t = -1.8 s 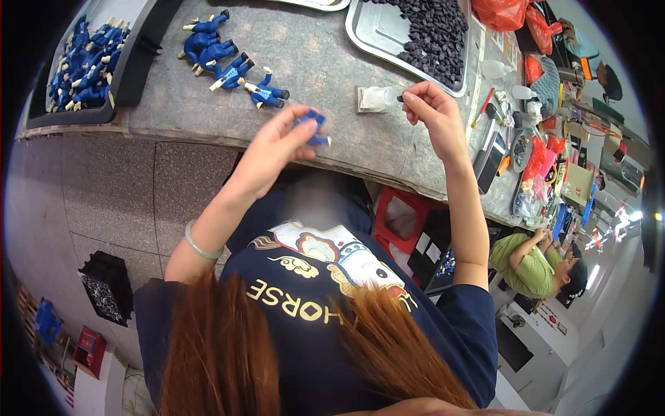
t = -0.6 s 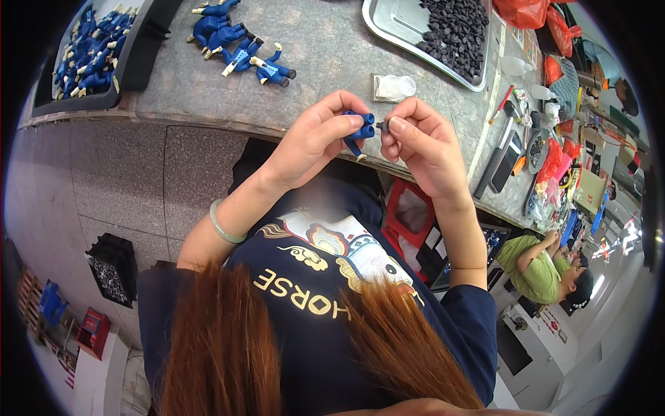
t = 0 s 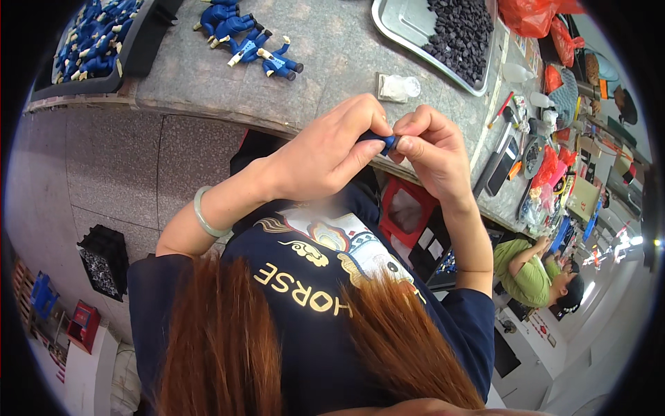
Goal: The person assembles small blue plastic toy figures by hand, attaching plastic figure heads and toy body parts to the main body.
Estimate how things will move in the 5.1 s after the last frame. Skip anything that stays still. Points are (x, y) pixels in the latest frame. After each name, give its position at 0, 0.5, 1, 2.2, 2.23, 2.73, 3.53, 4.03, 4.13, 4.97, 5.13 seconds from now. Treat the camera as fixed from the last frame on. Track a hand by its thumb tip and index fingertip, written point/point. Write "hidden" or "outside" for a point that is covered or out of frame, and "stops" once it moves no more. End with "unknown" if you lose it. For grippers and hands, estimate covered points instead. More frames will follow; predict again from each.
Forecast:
blue toy figure body: (376, 140) (312, 81) (329, 72) (331, 98) (332, 99) (342, 105) (365, 117) (371, 124) (372, 127) (382, 135) (326, 84)
small dark toy shoe: (397, 142) (335, 74) (345, 71) (343, 81) (344, 82) (352, 87) (384, 107) (396, 120) (398, 124) hidden hidden
small dark toy shoe: hidden hidden hidden (419, 93) (419, 92) (443, 92) (388, 122) (396, 133) (397, 136) hidden hidden
left hand: (374, 143)/(380, 130) (320, 92)/(315, 70) (326, 88)/(327, 74) (328, 94)/(331, 81) (329, 95)/(332, 82) (336, 96)/(342, 86) (366, 118)/(372, 101) (373, 138)/(378, 115) (375, 140)/(381, 118) (366, 146)/(381, 139) (330, 97)/(338, 82)
right hand: (401, 139)/(405, 136) outside outside (426, 93)/(423, 93) (426, 92)/(423, 91) (453, 95)/(449, 90) (404, 118)/(397, 118) (406, 130)/(401, 130) (407, 132)/(404, 135) (406, 146)/(407, 130) (433, 92)/(436, 80)

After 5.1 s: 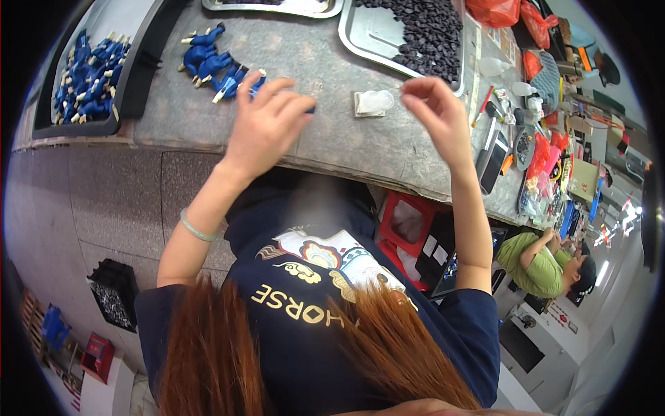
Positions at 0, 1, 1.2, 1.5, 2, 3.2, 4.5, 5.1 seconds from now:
blue toy figure body: (303, 107) (256, 65) stops
blue toy figure body: hidden hidden hidden hidden hidden (285, 114) (314, 130) (325, 139)
small dark toy shoe: hidden hidden hidden hidden hidden (429, 67) (397, 98) (410, 111)
left hand: (309, 119)/(314, 104) (100, 47)/(103, 38) (122, 41)/(126, 34) (118, 53)/(118, 38) (109, 68)/(115, 54) (276, 94)/(316, 97) (301, 115)/(320, 113) (319, 127)/(331, 121)
right hand: (407, 99)/(409, 87) (382, 35)/(381, 13) (396, 40)/(402, 19) (413, 53)/(418, 38) (371, 29)/(369, 23) (437, 68)/(428, 67) (406, 98)/(405, 98) (421, 111)/(415, 109)

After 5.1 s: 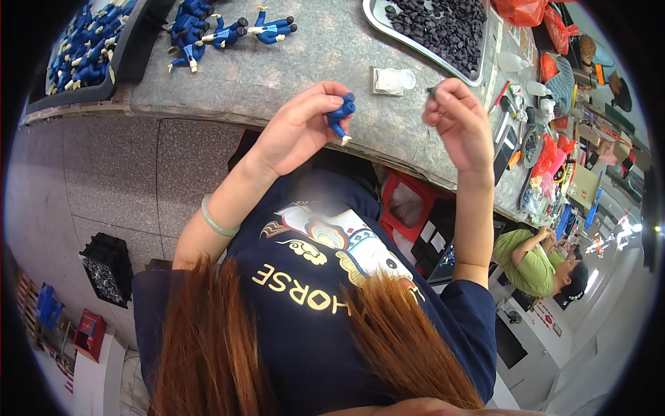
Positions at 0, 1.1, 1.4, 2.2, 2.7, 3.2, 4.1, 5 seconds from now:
blue toy figure body: (340, 112) (384, 139) (313, 74) (305, 76) (318, 86) (315, 91) (346, 107) (362, 128)
small dark toy shoe: (431, 93) (397, 143) (340, 66) (323, 72) (335, 74) (331, 77) (358, 89) (387, 123)
small dark toy shoe: hidden hidden hidden hidden (442, 84) (416, 83) (424, 94) (388, 137)
left hand: (335, 98)/(347, 94) (365, 141)/(380, 129) (321, 85)/(318, 69) (311, 91)/(301, 74) (323, 90)/(319, 77) (317, 91)/(317, 78) (340, 93)/(349, 87) (368, 141)/(370, 120)
right hand: (443, 94)/(436, 91) (396, 146)/(399, 121) (390, 39)/(385, 22) outside (453, 83)/(446, 76) (423, 80)/(421, 82) (438, 93)/(430, 91) (396, 132)/(398, 132)

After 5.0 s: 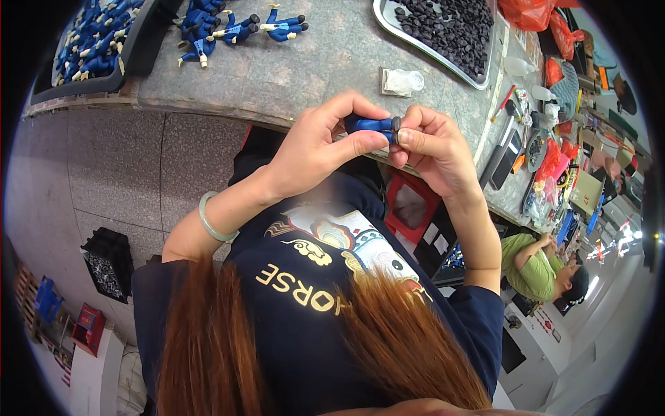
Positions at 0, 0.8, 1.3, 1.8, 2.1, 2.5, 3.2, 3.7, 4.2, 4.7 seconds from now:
blue toy figure body: (371, 128) (331, 88) (274, 36) hidden hidden hidden hidden hidden (274, 27) (274, 27)
small white glue bottle: (519, 67) (519, 67) (519, 67) (513, 84) (450, 107) (453, 99) (465, 108) (495, 97) (520, 89) (541, 82)
small dark toy shoe: (396, 124) (349, 89) hidden hidden hidden hidden hidden hidden hidden hidden
left hand: (376, 140)/(379, 120) (334, 96)/(338, 75) (288, 47)/(290, 23) (304, 44)/(303, 17) (296, 25)/(293, 5) (298, 25)/(300, 13) (301, 29)/(308, 11) (273, 56)/(283, 36) outside unknown
right hand: (404, 132)/(406, 132) (434, 121)/(437, 104) (503, 64)/(524, 73) (501, 83)/(506, 72) (445, 113)/(456, 94) (457, 110)/(458, 89) (453, 116)/(461, 94) (508, 68)/(519, 72) (519, 95)/(525, 91) (486, 90)/(488, 84)

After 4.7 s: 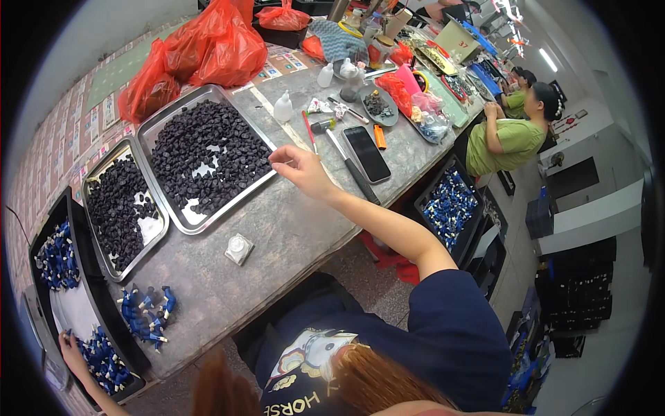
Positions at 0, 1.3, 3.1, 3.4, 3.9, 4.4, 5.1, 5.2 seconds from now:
blue toy figure body: hidden (193, 326) (177, 328) (179, 323) (183, 323) (181, 320) (185, 313) (184, 312)
left hand: (72, 335)/(65, 329) (196, 331)/(181, 313) (183, 327)/(166, 315) (182, 324)/(166, 312) (188, 324)/(171, 311) (186, 318)/(171, 307) (194, 309)/(174, 300) (194, 307)/(174, 299)
right hand: (280, 165)/(277, 157) (247, 166)/(246, 163) (391, 54)/(399, 47) (416, 53)/(426, 47) (357, 97)/(361, 75) (334, 217)/(338, 201) (312, 217)/(318, 204) (310, 218)/(317, 206)

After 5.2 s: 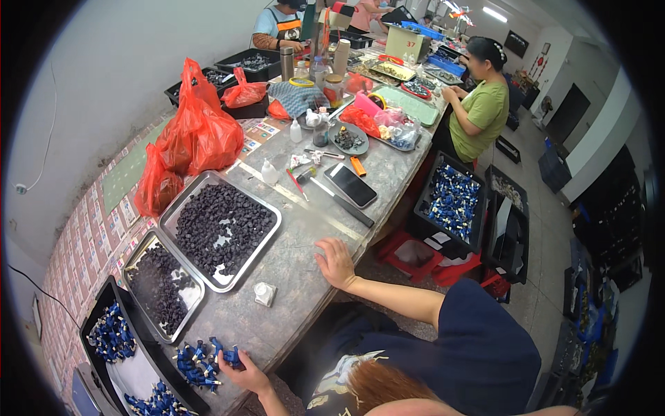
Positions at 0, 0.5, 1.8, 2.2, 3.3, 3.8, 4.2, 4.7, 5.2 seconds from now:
blue toy figure body: (232, 358) (230, 349) (236, 337) (232, 332) (233, 329) (233, 330) (235, 330) (254, 324) (267, 324)
small dark toy shoe: hidden hidden hidden (265, 248) (266, 269) (266, 271) (266, 270) (262, 281) (266, 313)
left hand: (239, 352)/(221, 349) (234, 346)/(217, 346) (235, 338)/(226, 328) (231, 337)/(225, 323) (230, 334)/(225, 320) (231, 334)/(226, 321) (232, 335)/(226, 322) (249, 330)/(247, 314) (265, 324)/(263, 314)
right hand: (317, 255)/(318, 243) (316, 246)/(316, 234) (249, 218)/(244, 218) (266, 242)/(263, 244) (265, 263)/(266, 264) (265, 267)/(266, 266) (265, 265)/(265, 264) (262, 276)/(262, 276) (265, 307)/(266, 307)

